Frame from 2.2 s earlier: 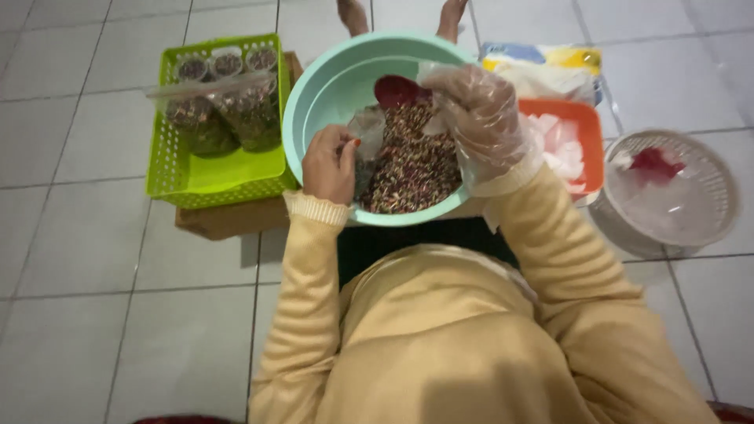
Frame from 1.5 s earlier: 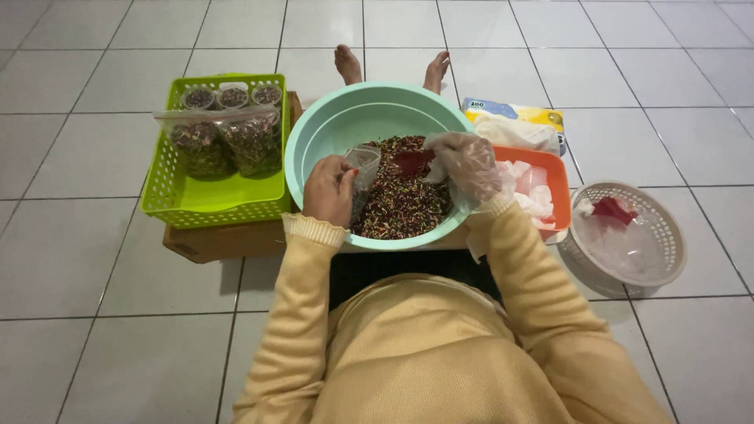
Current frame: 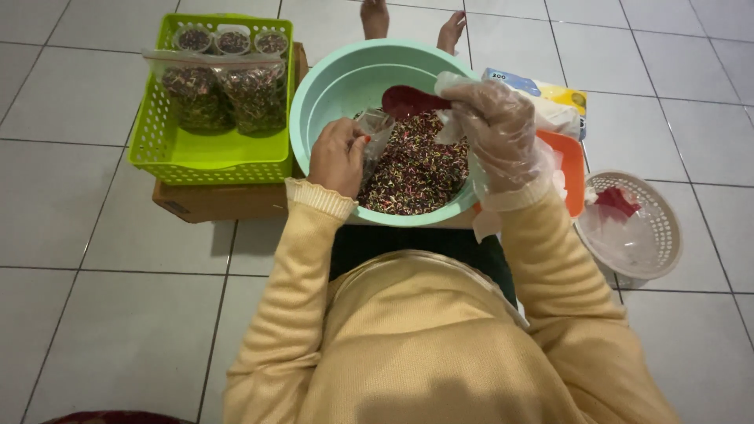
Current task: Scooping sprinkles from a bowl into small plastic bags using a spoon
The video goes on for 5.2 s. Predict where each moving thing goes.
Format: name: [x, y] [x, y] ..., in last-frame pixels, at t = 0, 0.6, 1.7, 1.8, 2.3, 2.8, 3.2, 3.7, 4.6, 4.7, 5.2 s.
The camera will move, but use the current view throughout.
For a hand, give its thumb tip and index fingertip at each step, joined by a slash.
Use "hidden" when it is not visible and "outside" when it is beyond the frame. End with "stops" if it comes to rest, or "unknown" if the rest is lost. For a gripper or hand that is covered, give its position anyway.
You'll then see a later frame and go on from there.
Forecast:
dark red plastic spoon: [408, 101] [426, 124] [435, 116] [437, 117] [430, 125] [435, 90] [439, 108] [436, 106] [434, 110] [435, 89] [424, 91]
small clear plastic bag, partly filled: [372, 140] [373, 139] [372, 144] [374, 143] [373, 143] [372, 144] [372, 146] [373, 146] [368, 142] [366, 139] [364, 125]
left hand: [366, 138]/[361, 138] [361, 136]/[362, 140] [358, 135]/[359, 137] [359, 135]/[359, 135] [358, 135]/[361, 135] [360, 133]/[359, 134] [364, 133]/[359, 133] [365, 135]/[359, 134] [353, 123]/[350, 125] [353, 119]/[350, 120] [360, 107]/[358, 103]
right hand: [457, 97]/[441, 91] [459, 110]/[447, 114] [455, 104]/[448, 108] [458, 102]/[447, 107] [459, 113]/[451, 111] [478, 101]/[470, 91] [451, 103]/[437, 94] [467, 108]/[448, 99] [463, 99]/[451, 104] [475, 88]/[459, 86] [453, 83]/[441, 84]

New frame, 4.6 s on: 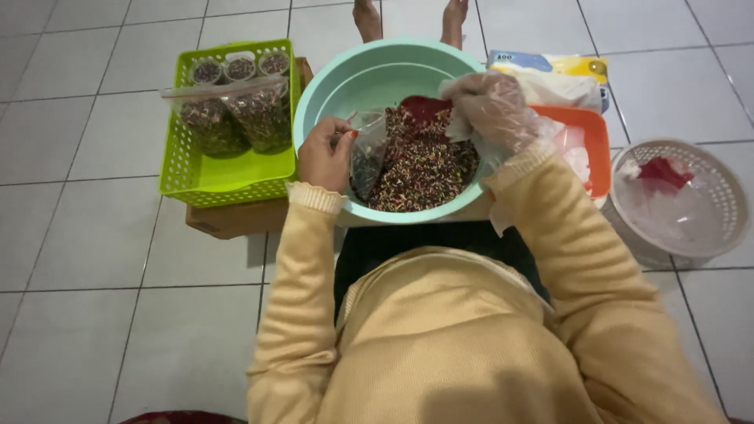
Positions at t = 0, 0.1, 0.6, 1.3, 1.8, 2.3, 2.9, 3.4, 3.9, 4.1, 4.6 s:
dark red plastic spoon: [424, 108] [415, 90] [408, 92] [397, 86] [393, 106] [399, 89] [411, 126] [410, 93] [430, 123] [440, 122] [397, 84]
small clear plastic bag, partly filled: [368, 147] [365, 145] [361, 132] [362, 139] [367, 137] [367, 137] [367, 140] [369, 140] [372, 142] stops
left hand: [351, 132]/[348, 133] [350, 127]/[348, 128] [355, 115]/[352, 111] [355, 128]/[353, 125] [356, 133]/[355, 135] [356, 133]/[355, 132] [355, 133]/[354, 135] [357, 137]/[357, 137] stops
right hand: [453, 93]/[439, 100] [456, 83]/[438, 84] [436, 80]/[423, 84] [452, 75]/[437, 67] [427, 69]/[414, 74] [436, 71]/[425, 76] [455, 109]/[435, 110] [449, 74]/[436, 77] [492, 108]/[449, 112] [477, 103]/[459, 107] [433, 89]/[426, 74]

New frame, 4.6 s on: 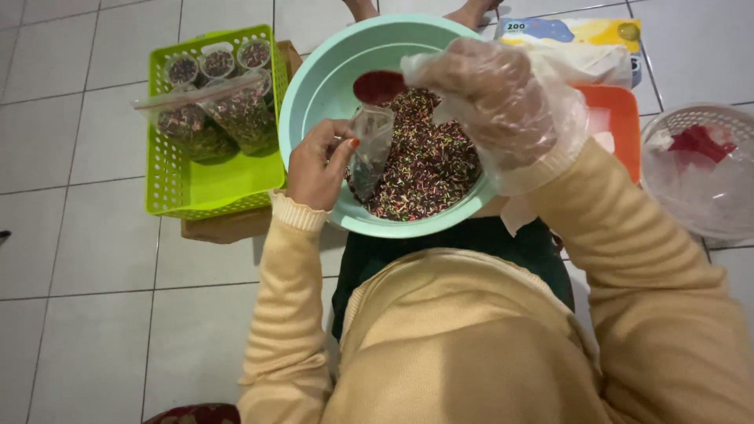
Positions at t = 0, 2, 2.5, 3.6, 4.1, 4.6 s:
dark red plastic spoon: [382, 86] [381, 86] [413, 123] [431, 112] [418, 105] [402, 100]
right hand: [426, 87]/[415, 74] [447, 87]/[415, 74] [444, 111]/[428, 112] [474, 101]/[453, 106] [465, 78]/[455, 91] [452, 87]/[429, 90]

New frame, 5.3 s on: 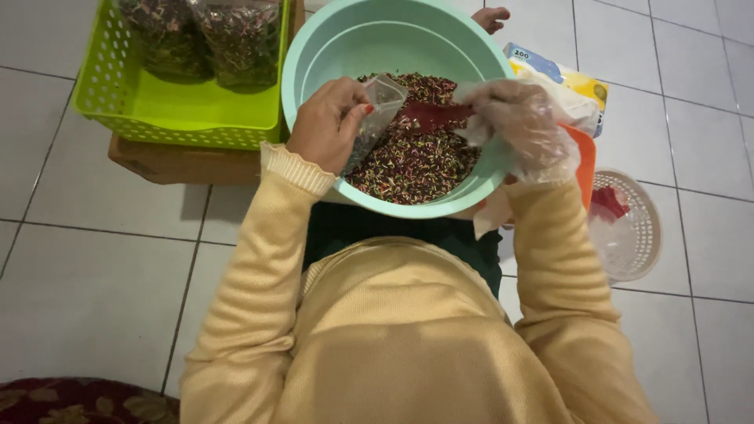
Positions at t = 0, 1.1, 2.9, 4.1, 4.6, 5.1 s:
dark red plastic spoon: [431, 115] [433, 111] [436, 61] [446, 90] [451, 72] [435, 107]
right hand: [476, 96]/[462, 103] [477, 93]/[462, 98] [486, 90]/[487, 69] [489, 83]/[470, 81] [493, 81]/[469, 80] [475, 98]/[462, 97]

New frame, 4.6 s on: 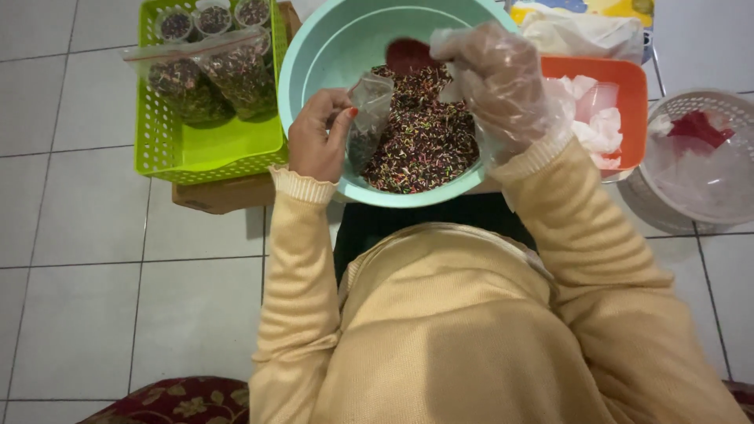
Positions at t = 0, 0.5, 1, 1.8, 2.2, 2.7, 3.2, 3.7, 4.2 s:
dark red plastic spoon: [411, 55] [420, 91] [406, 47] [412, 50] [409, 80] [422, 72] [409, 59] [416, 100] [400, 51]
right hand: [461, 50]/[428, 59] [461, 69]/[443, 73] [469, 62]/[435, 56] [472, 41]/[443, 43] [449, 75]/[430, 73] [469, 55]/[450, 48] [466, 53]/[434, 51] [454, 83]/[432, 85] [465, 59]/[439, 47]

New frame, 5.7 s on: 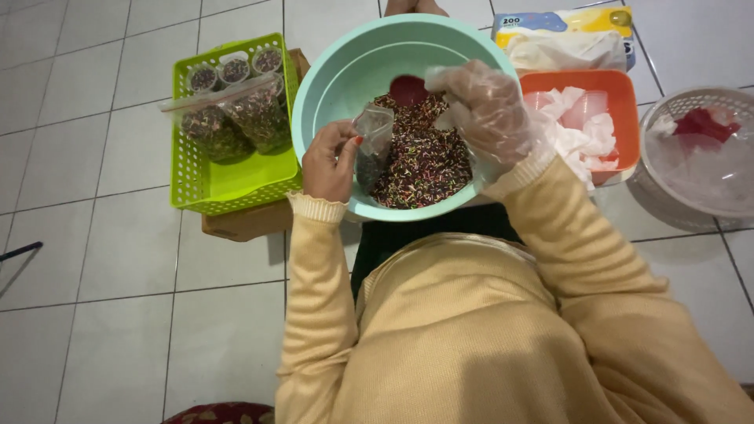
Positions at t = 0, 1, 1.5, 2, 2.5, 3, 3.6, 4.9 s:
dark red plastic spoon: [410, 91] [404, 81] [419, 118] [401, 82] [418, 112] [400, 90] [421, 105] [390, 88]
right hand: [444, 95]/[431, 87] [439, 93]/[427, 83] [455, 102]/[433, 101] [447, 82]/[421, 81] [452, 93]/[434, 96] [442, 78]/[425, 80] [463, 85]/[443, 88] [442, 87]/[423, 82]

